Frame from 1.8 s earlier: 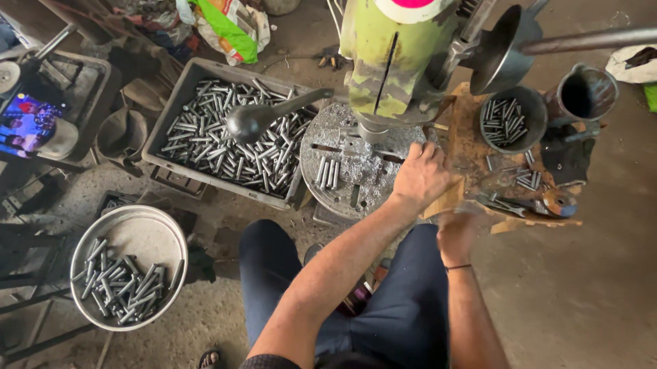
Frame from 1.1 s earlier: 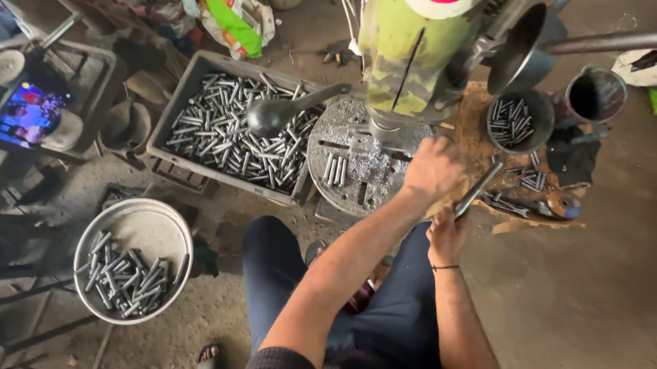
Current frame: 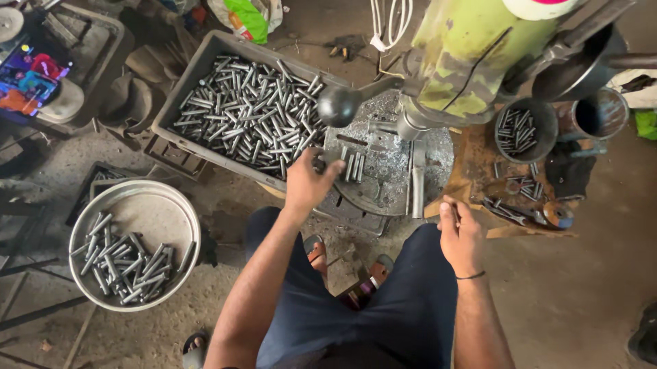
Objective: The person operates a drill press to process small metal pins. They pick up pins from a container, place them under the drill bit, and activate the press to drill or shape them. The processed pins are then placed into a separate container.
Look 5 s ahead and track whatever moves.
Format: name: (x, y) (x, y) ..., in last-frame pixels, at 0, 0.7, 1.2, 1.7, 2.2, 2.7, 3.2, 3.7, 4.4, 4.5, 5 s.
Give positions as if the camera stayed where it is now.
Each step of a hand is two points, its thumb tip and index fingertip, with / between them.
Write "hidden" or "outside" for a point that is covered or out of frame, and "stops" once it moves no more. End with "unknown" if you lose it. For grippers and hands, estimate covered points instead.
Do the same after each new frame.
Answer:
drill press feed lever: (631, 62) hidden hidden hidden (645, 70) (565, 149) (554, 154) (547, 151) (550, 145) (553, 144) (546, 150)
left hand: (334, 163)/(317, 154) (330, 169)/(327, 166) (348, 148)/(352, 140) (373, 168)/(371, 117) (386, 175)/(384, 135) (386, 175)/(380, 152) (385, 174)/(377, 155) (383, 175)/(378, 154) (382, 172)/(379, 157) (380, 171)/(380, 155) (385, 171)/(382, 152)
right hand: (444, 206)/(444, 199) (444, 214)/(446, 209) (439, 219)/(443, 213) (450, 206)/(453, 198) (607, 168)/(609, 157) (541, 184)/(534, 186) (533, 191)/(529, 188) (529, 189)/(526, 184) (529, 185)/(524, 180) (528, 184)/(524, 178) (524, 179)/(521, 174)

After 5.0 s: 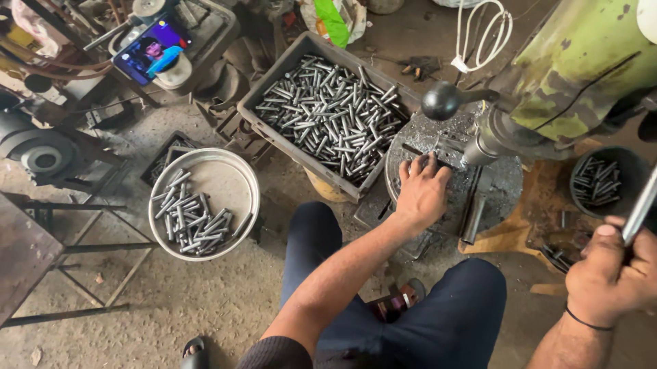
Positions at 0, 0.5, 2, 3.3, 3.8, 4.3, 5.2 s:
drill press feed lever: (642, 205) (635, 208) (628, 223) (626, 223) (625, 222) (625, 218) (625, 216)
right hand: (609, 231)/(607, 224) (606, 230)/(602, 220) (604, 229)/(598, 219) (600, 224)/(596, 218) (599, 226)/(594, 218) (600, 219)/(594, 214) (598, 219)/(592, 217)

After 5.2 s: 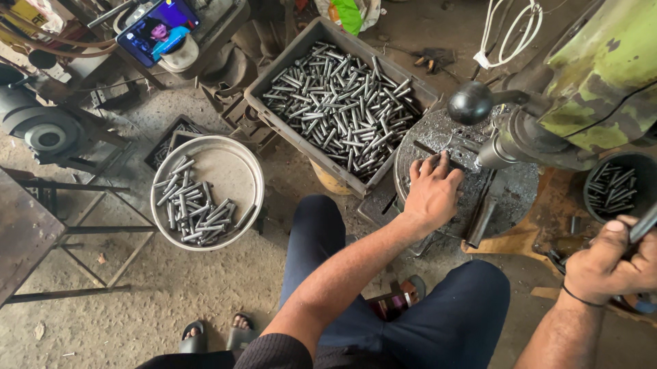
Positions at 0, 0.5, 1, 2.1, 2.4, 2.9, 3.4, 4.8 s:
steel tool with thick cylindrical handle: (486, 212) (486, 212) (486, 212) (486, 212) (486, 212) (486, 212) (499, 217) (555, 264)
drill press feed lever: (644, 224) (644, 223) (642, 222) (655, 200) (651, 195) outside stops
thin steel rod: (477, 206) (477, 206) (477, 206) (477, 206) (477, 206) (477, 206) (486, 184) (476, 188)
left hand: (457, 196)/(457, 181) (457, 196)/(456, 180) (457, 197)/(457, 180) (453, 195)/(453, 180) (453, 193)/(453, 178) (455, 203)/(456, 190) (462, 237)/(478, 225) (510, 251)/(535, 246)
right hand: (616, 227)/(610, 225) (617, 227)/(609, 223) (615, 225)/(609, 223) (609, 217)/(609, 219) (608, 211)/(608, 210) (540, 253)/(539, 244) (507, 254)/(505, 239) (521, 281)/(527, 278)

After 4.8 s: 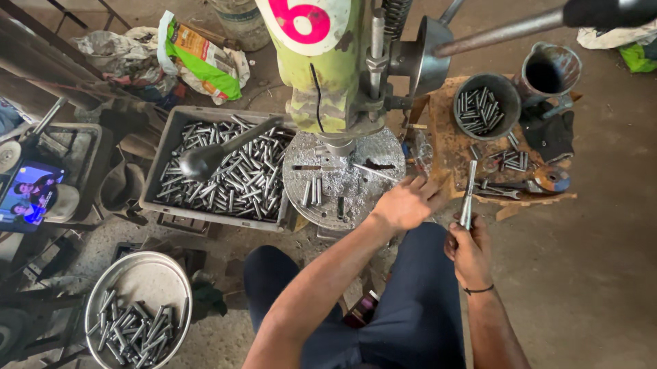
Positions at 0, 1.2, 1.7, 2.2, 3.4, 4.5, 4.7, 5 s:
steel tool with thick cylindrical handle: (468, 197) (455, 184) (385, 179) (383, 185) stops
thin steel rod: (376, 172) hidden (367, 175) (373, 188) stops
small metal pin: (307, 193) (307, 193) (307, 193) (298, 184) (320, 162) hidden hidden hidden
left hand: (429, 207)/(443, 193) (428, 168)/(428, 160) (372, 233)/(384, 212) (304, 190)/(296, 188) (312, 168)/(316, 163) (339, 142)/(346, 130) (324, 141)/(326, 128) (310, 152)/(310, 137)
right hand: (454, 225)/(457, 220) (437, 205)/(437, 206) (396, 207)/(402, 187) (417, 200)/(421, 192) (433, 209)/(438, 206) (453, 207)/(454, 206) (464, 212)/(467, 210) (446, 207)/(448, 204)

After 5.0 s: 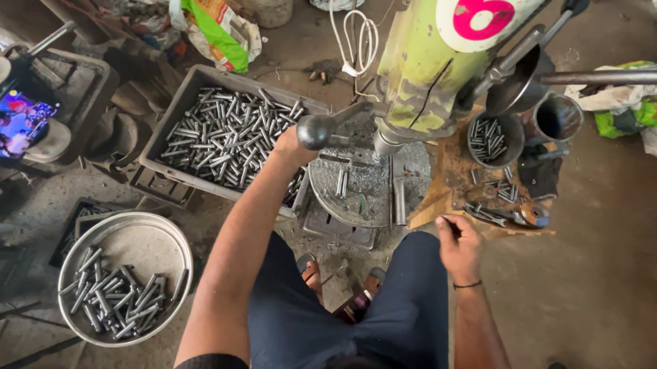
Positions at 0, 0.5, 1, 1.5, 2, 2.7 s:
drill press feed lever: (601, 77) (601, 77) (601, 77) (601, 77) (601, 77) (516, 136)
left hand: (321, 142)/(323, 128) (314, 148)/(314, 144) (314, 158)/(319, 149) (305, 151)/(304, 149) (333, 144)/(345, 136) (368, 184)/(351, 145)
right hand: (441, 221)/(443, 220) (444, 225)/(446, 223) (460, 225)/(462, 225) (471, 229)/(475, 227) (488, 188)/(496, 186) (494, 156)/(522, 113)

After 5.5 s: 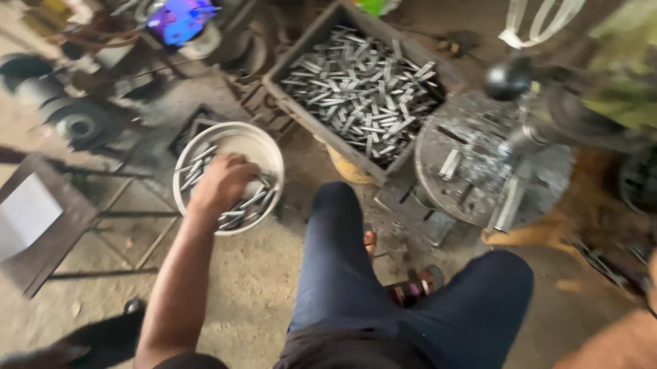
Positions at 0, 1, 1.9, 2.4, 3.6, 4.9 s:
small metal pin: hidden hidden (257, 170) hidden (432, 155) (440, 160)
left hand: (250, 178)/(259, 173) (432, 159)/(428, 155) (259, 184)/(257, 166) (327, 148)/(328, 135) (416, 174)/(422, 166) (455, 320)/(465, 299)
right hand: outside/(645, 218) outside outside outside outside outside

